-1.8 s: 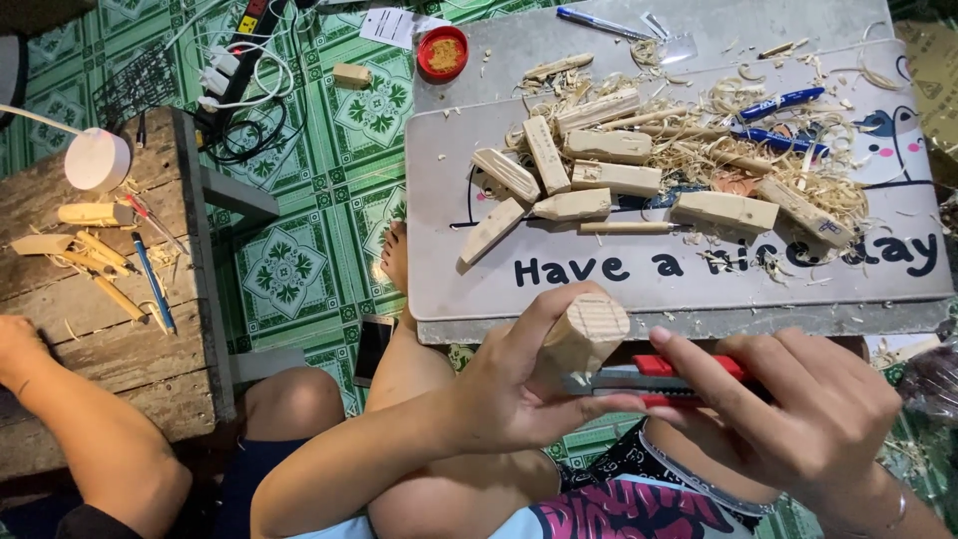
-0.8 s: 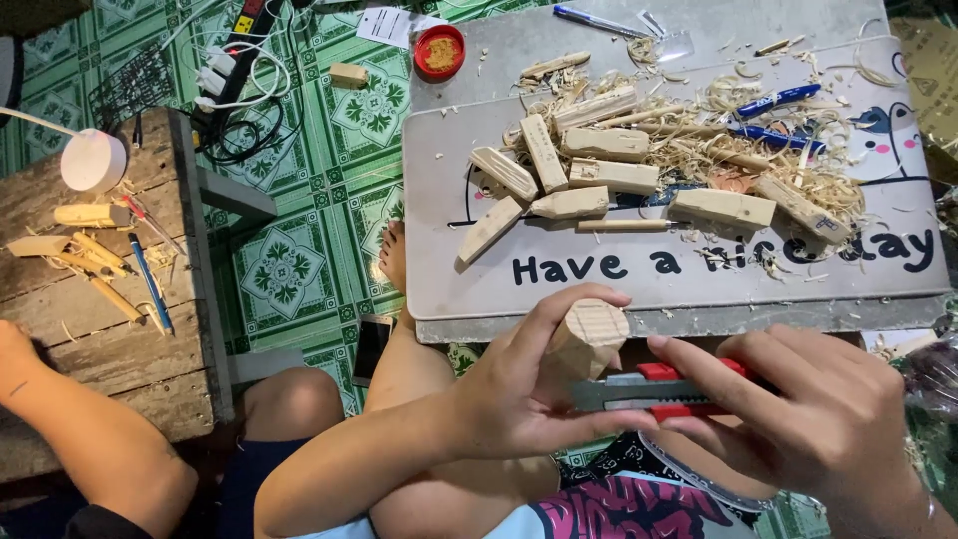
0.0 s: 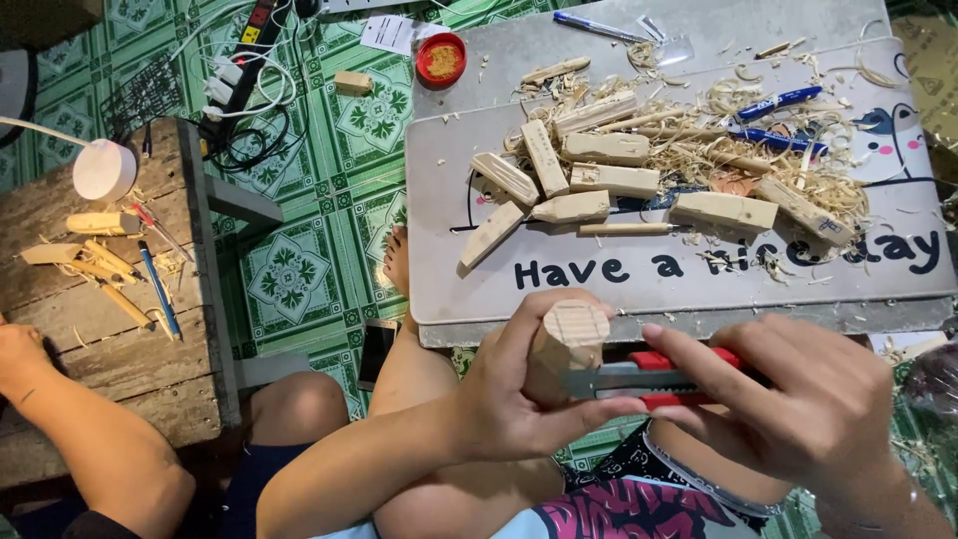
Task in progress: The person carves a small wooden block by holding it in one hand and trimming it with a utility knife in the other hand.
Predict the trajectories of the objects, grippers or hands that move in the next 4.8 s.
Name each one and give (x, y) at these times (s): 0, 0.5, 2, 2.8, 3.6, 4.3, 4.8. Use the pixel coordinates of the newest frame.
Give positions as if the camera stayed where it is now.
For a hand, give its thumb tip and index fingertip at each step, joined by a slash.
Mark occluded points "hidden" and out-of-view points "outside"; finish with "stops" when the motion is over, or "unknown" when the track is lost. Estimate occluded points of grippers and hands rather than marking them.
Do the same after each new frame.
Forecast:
left hand: (620, 412)/(598, 307) (626, 403)/(597, 302) (600, 406)/(613, 291) (623, 413)/(612, 296) (624, 397)/(603, 294) (624, 422)/(567, 261) (622, 412)/(583, 283)
right hand: (654, 398)/(658, 335) (659, 384)/(662, 324) (675, 387)/(685, 325) (654, 397)/(667, 336) (654, 388)/(671, 326) (659, 384)/(674, 318) (646, 393)/(651, 328)

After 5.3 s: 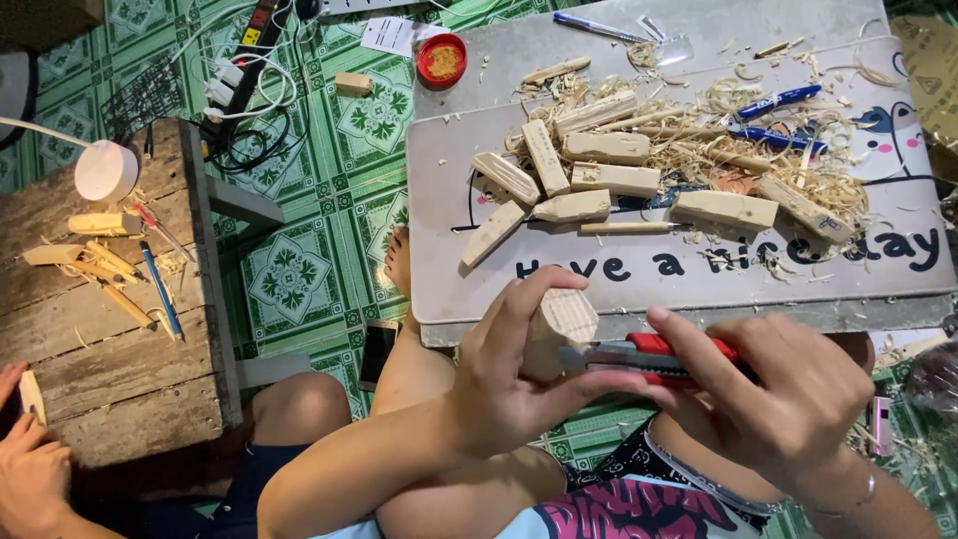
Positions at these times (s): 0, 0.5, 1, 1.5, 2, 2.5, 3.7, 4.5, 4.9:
tapered wooden block: (557, 332) (550, 371) (564, 342) (561, 340) (555, 325) (542, 332) (557, 337) (554, 339) (567, 342)
red utility knife: (656, 358) (718, 334) (670, 373) (664, 367) (658, 346) (676, 339) (659, 374) (660, 373) (667, 378)
left hand: (627, 382)/(573, 277) (632, 397)/(561, 327) (634, 424)/(582, 279) (623, 398)/(573, 287) (618, 368)/(570, 275) (627, 410)/(571, 288) (620, 419)/(584, 287) (623, 415)/(585, 295) (628, 418)/(601, 292)
right hand: (640, 364)/(662, 311) (688, 340)/(728, 269) (658, 392)/(665, 329) (657, 374)/(666, 318) (636, 353)/(659, 298) (653, 354)/(671, 285) (654, 393)/(652, 334) (658, 395)/(652, 329) (657, 402)/(659, 333)

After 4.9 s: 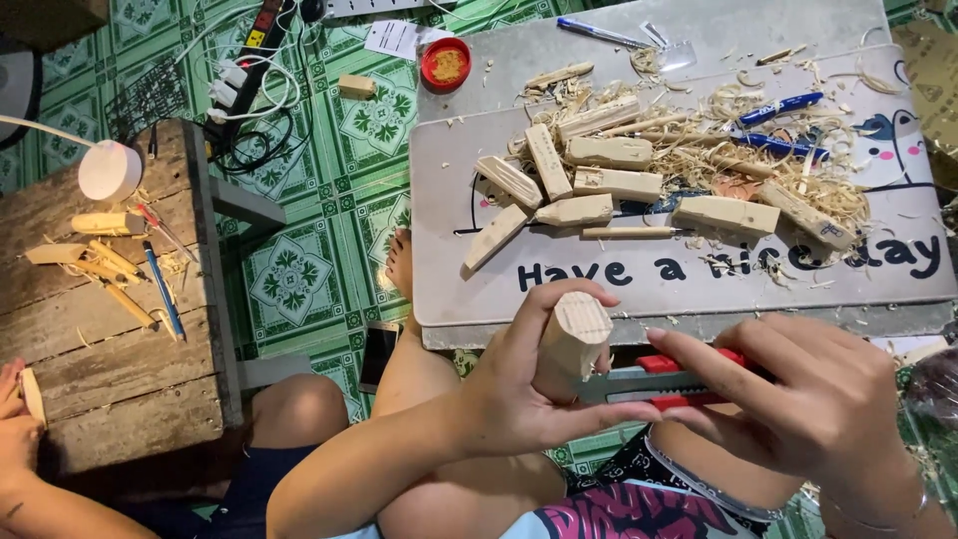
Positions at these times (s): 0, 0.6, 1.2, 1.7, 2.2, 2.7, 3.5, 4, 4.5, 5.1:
tapered wooden block: (570, 344) (565, 350) (564, 348) (567, 350) (562, 313) (556, 301) (561, 304) (560, 294) (564, 299) (550, 292)
red utility knife: (669, 382) (672, 389) (669, 385) (670, 389) (659, 349) (655, 330) (655, 349) (652, 335) (654, 336) (652, 313)
left hand: (631, 421)/(604, 295) (630, 427)/(607, 301) (623, 420)/(591, 305) (628, 427)/(601, 299) (621, 378)/(599, 263) (613, 356)/(585, 263) (618, 383)/(602, 259) (614, 357)/(594, 249) (618, 361)/(599, 262) (608, 329)/(577, 262)
right hand: (659, 405)/(662, 337) (669, 413)/(667, 344) (658, 393)/(665, 336) (670, 405)/(665, 341) (657, 368)/(657, 307) (651, 342)/(653, 283) (657, 362)/(652, 306) (646, 345)/(653, 287) (651, 351)/(653, 291) (639, 317)/(655, 267)

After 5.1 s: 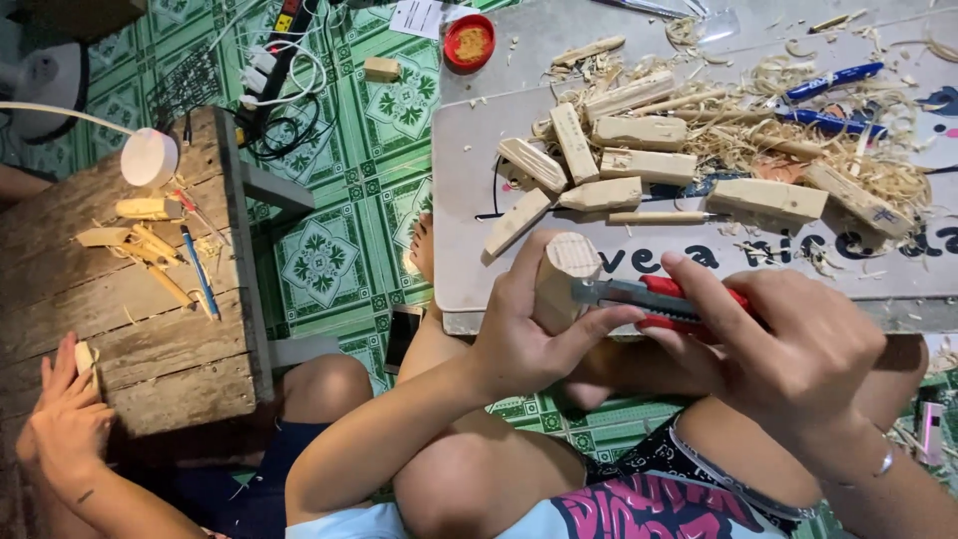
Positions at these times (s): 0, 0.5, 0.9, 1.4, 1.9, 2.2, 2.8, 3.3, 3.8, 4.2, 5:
tapered wooden block: (564, 280) (570, 281) (579, 291) (577, 284) (567, 293) (574, 300) (569, 302) (572, 295) (571, 286) (566, 302) (564, 302)
red utility knife: (674, 304) (668, 309) (668, 328) (669, 322) (659, 331) (663, 338) (673, 326) (661, 334) (667, 317) (681, 307) (682, 324)
left hand: (624, 319)/(592, 249) (638, 356)/(598, 250) (631, 365)/(627, 280) (629, 339)/(613, 264) (627, 356)/(607, 256) (632, 364)/(620, 263) (634, 344)/(599, 297) (634, 360)/(607, 252) (635, 335)/(596, 249) (631, 330)/(592, 274) (639, 345)/(577, 225)
right hand: (659, 308)/(678, 255) (666, 319)/(668, 264) (663, 329)/(673, 280) (669, 327)/(681, 271) (658, 341)/(663, 282) (671, 352)/(668, 288) (664, 342)/(684, 279) (661, 351)/(667, 287) (666, 323)/(677, 264) (664, 325)/(691, 257) (673, 347)/(677, 275)

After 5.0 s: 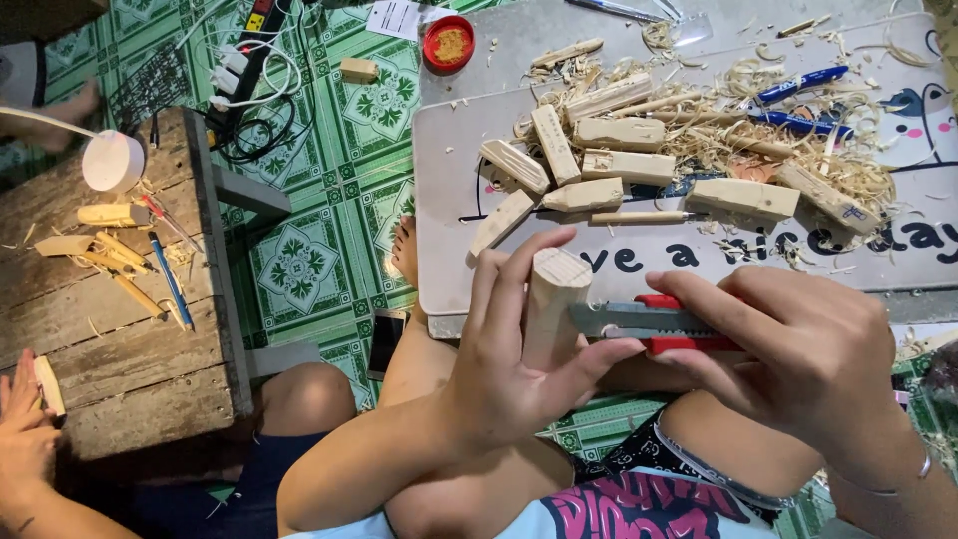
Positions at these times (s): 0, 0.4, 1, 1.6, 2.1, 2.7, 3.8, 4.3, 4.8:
tapered wooden block: (554, 305) (550, 307) (566, 295) (538, 323) (555, 324) (560, 311) (565, 320) (563, 332) (586, 348)
red utility knife: (669, 323) (661, 323) (685, 316) (700, 329) (665, 349) (663, 335) (686, 311) (704, 335) (682, 392)
left hand: (629, 346)/(565, 228) (616, 343)/(570, 250) (623, 339)/(578, 250) (619, 389)/(561, 266) (638, 405)/(574, 257) (623, 367)/(579, 256) (633, 381)/(574, 286) (600, 354)/(585, 257) (615, 397)/(607, 296)
right hand: (660, 346)/(662, 275) (653, 345)/(659, 279) (673, 323)/(687, 268) (683, 347)/(691, 277) (649, 367)/(654, 303) (643, 346)/(653, 293) (649, 327)/(677, 256) (685, 361)/(688, 286) (714, 375)/(642, 409)

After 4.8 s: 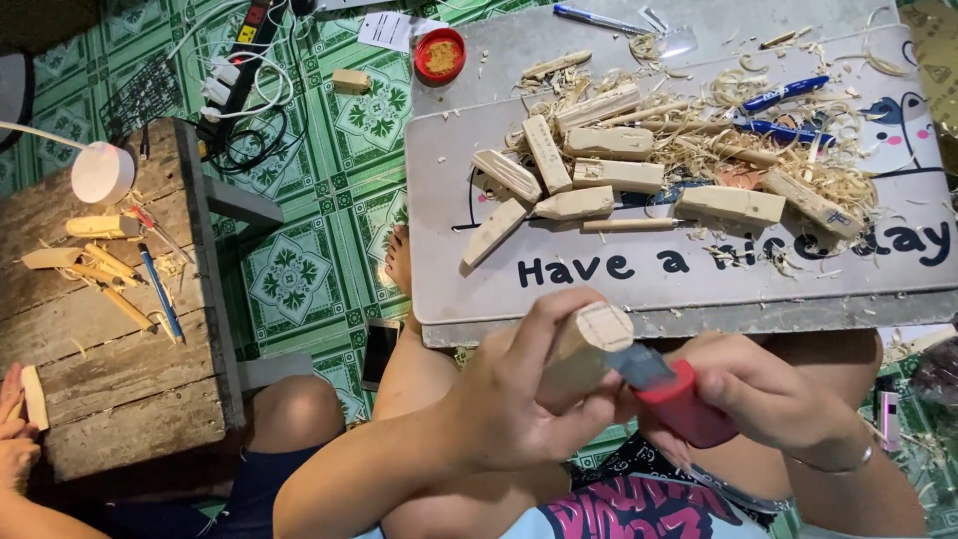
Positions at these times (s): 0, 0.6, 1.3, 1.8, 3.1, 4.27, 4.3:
tapered wooden block: (582, 353) (578, 342) (586, 321) (616, 353) (616, 379) (616, 371) (617, 372)
red utility knife: (677, 397) (704, 316) (712, 318) (776, 321) (699, 412) stops
left hand: (611, 401)/(602, 303) (601, 386)/(600, 296) (508, 298)/(592, 263) (526, 324)/(593, 304) (637, 463)/(656, 332) (645, 441)/(640, 321) (645, 441)/(639, 321)
right hand: (707, 379)/(638, 414) (684, 407)/(652, 322) (660, 377)/(648, 320) (705, 373)/(698, 307) (690, 434)/(686, 358) (697, 412)/(690, 357) (697, 410)/(691, 357)

